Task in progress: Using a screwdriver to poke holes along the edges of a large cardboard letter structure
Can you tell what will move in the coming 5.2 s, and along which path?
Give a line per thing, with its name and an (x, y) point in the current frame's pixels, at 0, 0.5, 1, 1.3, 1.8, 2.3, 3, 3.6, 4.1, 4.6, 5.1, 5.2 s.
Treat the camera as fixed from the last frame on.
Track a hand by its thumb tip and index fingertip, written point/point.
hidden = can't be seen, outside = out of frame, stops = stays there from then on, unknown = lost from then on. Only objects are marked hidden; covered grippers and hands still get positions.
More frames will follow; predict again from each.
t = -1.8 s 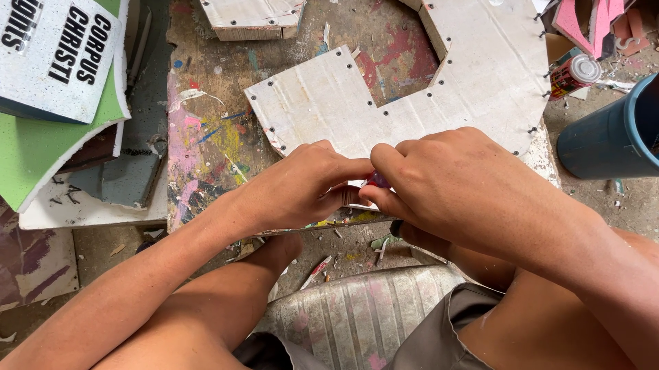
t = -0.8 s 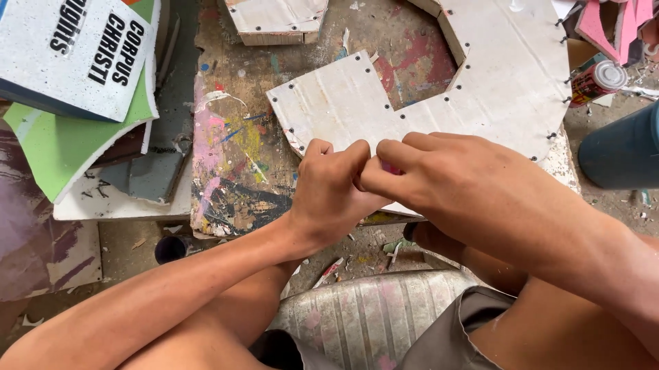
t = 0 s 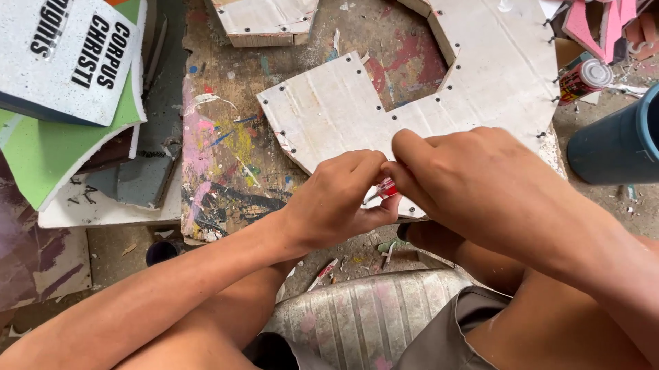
red-handled screwdriver: (384, 189) (384, 190) (379, 182) (382, 185) (372, 185) (381, 179) (378, 167) (388, 185) (391, 171) (393, 157) (377, 188) (391, 164)
left hand: (389, 189)/(378, 185) (384, 188)/(384, 188) (383, 184)/(367, 175) (390, 193)/(402, 156) (379, 198)/(355, 181) (396, 210)/(379, 185) (394, 209)/(358, 176) (376, 197)/(391, 183) (385, 195)/(384, 189) (390, 197)/(401, 170) (389, 211)/(399, 178) (380, 195)/(380, 193)
right hand: (403, 193)/(431, 180) (429, 228)/(407, 200) (405, 173)/(425, 176) (421, 238)/(402, 203) (434, 207)/(403, 194) (367, 198)/(409, 173) (366, 180)/(404, 159) (393, 210)/(349, 170) (425, 218)/(379, 205) (422, 236)/(393, 203) (411, 210)/(404, 197) (429, 222)/(398, 205)

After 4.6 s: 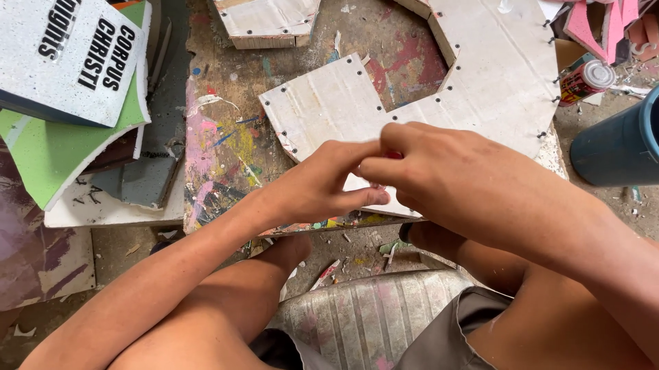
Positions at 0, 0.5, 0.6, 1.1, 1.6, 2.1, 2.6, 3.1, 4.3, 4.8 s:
red-handled screwdriver: (391, 156) (375, 187) (390, 163) (380, 184) (377, 178) (377, 176) (355, 170) (352, 167) stops
left hand: (389, 195)/(399, 169) (388, 209)/(398, 177) (379, 194)/(379, 191) (391, 197)/(383, 181) (409, 218)/(377, 177) (394, 216)/(377, 172) (351, 182)/(349, 179) (344, 176)/(349, 178) (351, 188)/(344, 183) (359, 183)/(363, 166)
right hand: (421, 234)/(391, 201) (409, 209)/(402, 195) (427, 220)/(396, 203) (421, 228)/(400, 201) (420, 212)/(384, 177) (392, 184)/(377, 172) (368, 172)/(355, 171) (358, 172)/(349, 170) (340, 160)/(393, 163) (371, 169)/(367, 162)

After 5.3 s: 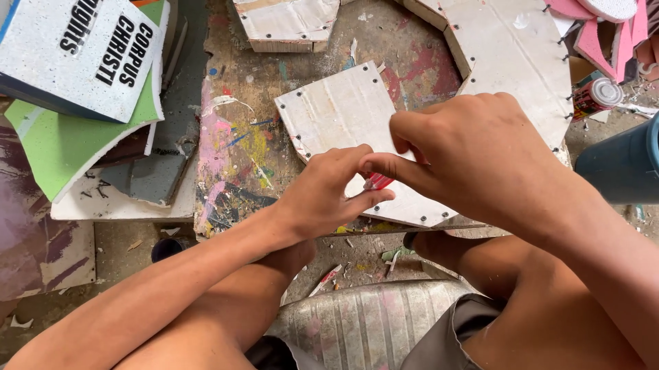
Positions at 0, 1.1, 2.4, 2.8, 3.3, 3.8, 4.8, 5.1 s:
red-handled screwdriver: (377, 182) (377, 161) (374, 178) (379, 162) (374, 174) (382, 153) (364, 178) (368, 180)
left hand: (394, 193)/(374, 178) (375, 186)/(375, 171) (386, 204)/(377, 183) (388, 177)/(369, 167) (378, 188)/(386, 179) (391, 180)/(361, 162) (396, 207)/(365, 178) (375, 191)/(372, 194)
right hand: (370, 159)/(429, 157) (427, 209)/(373, 193) (399, 199)/(406, 170) (354, 179)/(398, 162) (418, 200)/(397, 175) (377, 170)/(408, 139) (375, 178)/(387, 174) (436, 241)/(386, 206)

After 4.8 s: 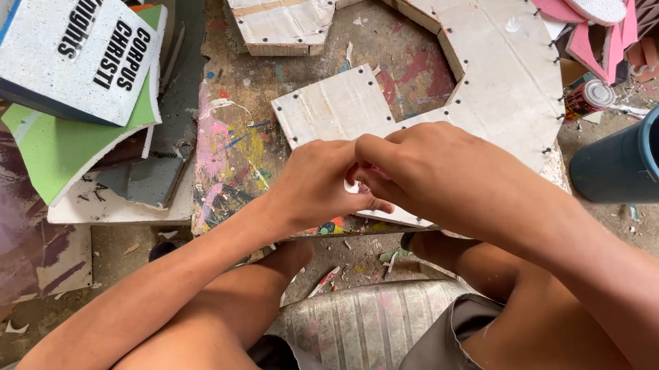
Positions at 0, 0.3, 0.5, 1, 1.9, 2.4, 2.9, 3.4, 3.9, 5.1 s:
red-handled screwdriver: (358, 179) (363, 180) (365, 182) (372, 184) (367, 168) (367, 164) (366, 164) (372, 166) (382, 171) (377, 172)
left hand: (390, 207)/(359, 178) (369, 192)/(367, 194) (368, 190)/(363, 176) (368, 187)/(351, 187) (370, 191)/(365, 179) (358, 178)/(364, 180) (360, 177)/(381, 178) (360, 179)/(381, 182) (363, 197)/(381, 180) (278, 272)/(297, 268)
right hand: (368, 179)/(380, 174) (429, 240)/(380, 205) (398, 217)/(368, 197) (376, 176)/(412, 176) (360, 178)/(388, 173) (359, 172)/(405, 178) (363, 172)/(403, 178) (361, 176)/(410, 180) (373, 173)/(409, 175) (372, 172)/(401, 170)

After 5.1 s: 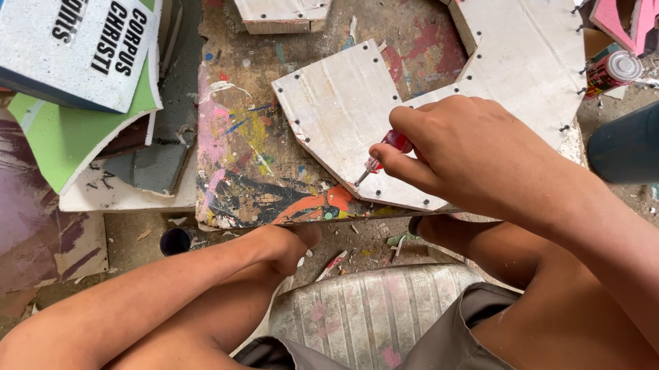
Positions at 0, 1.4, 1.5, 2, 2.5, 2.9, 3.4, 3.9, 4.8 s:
red-handled screwdriver: (383, 154) (377, 156) (375, 156) (380, 170) (381, 158) (417, 152) (381, 164) (372, 166) (383, 171)
left hand: (285, 257)/(303, 253) (335, 284)/(329, 277) (350, 277)/(337, 274) (372, 175)/(368, 181) (365, 168)/(357, 165) (365, 178)/(375, 183) (365, 183)/(359, 178) (367, 186)/(355, 182) (372, 191)/(358, 185)
right hand: (378, 155)/(409, 152) (382, 163)/(400, 159) (428, 165)/(396, 156) (438, 201)/(373, 159) (432, 202)/(393, 162) (388, 165)/(424, 141) (437, 200)/(399, 179) (448, 206)/(400, 172) (380, 150)/(425, 147)

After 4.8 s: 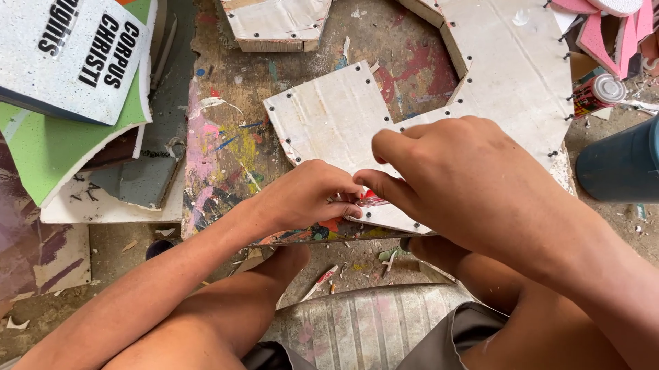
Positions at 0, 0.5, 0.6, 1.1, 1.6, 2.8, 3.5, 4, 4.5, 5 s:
red-handled screwdriver: (371, 197) (373, 182) (375, 176) (376, 182) (428, 150) (565, 127) (348, 105) (335, 110) (332, 109) (328, 122)
left hand: (361, 214)/(346, 208) (358, 210)/(341, 204) (358, 210)/(341, 204) (357, 212)/(339, 209) (323, 137)/(304, 97) (329, 125)/(307, 103) (301, 106)/(296, 100) (300, 106)/(299, 100) (301, 105)/(297, 102) (249, 7)/(235, 25)
right hand: (366, 179)/(412, 177) (411, 224)/(381, 180) (387, 198)/(383, 154) (397, 202)/(375, 182) (468, 80)/(429, 105) (537, 136)/(555, 130) (334, 100)/(351, 103) (326, 103)/(337, 106) (324, 99)/(336, 104) (314, 131)/(319, 123)

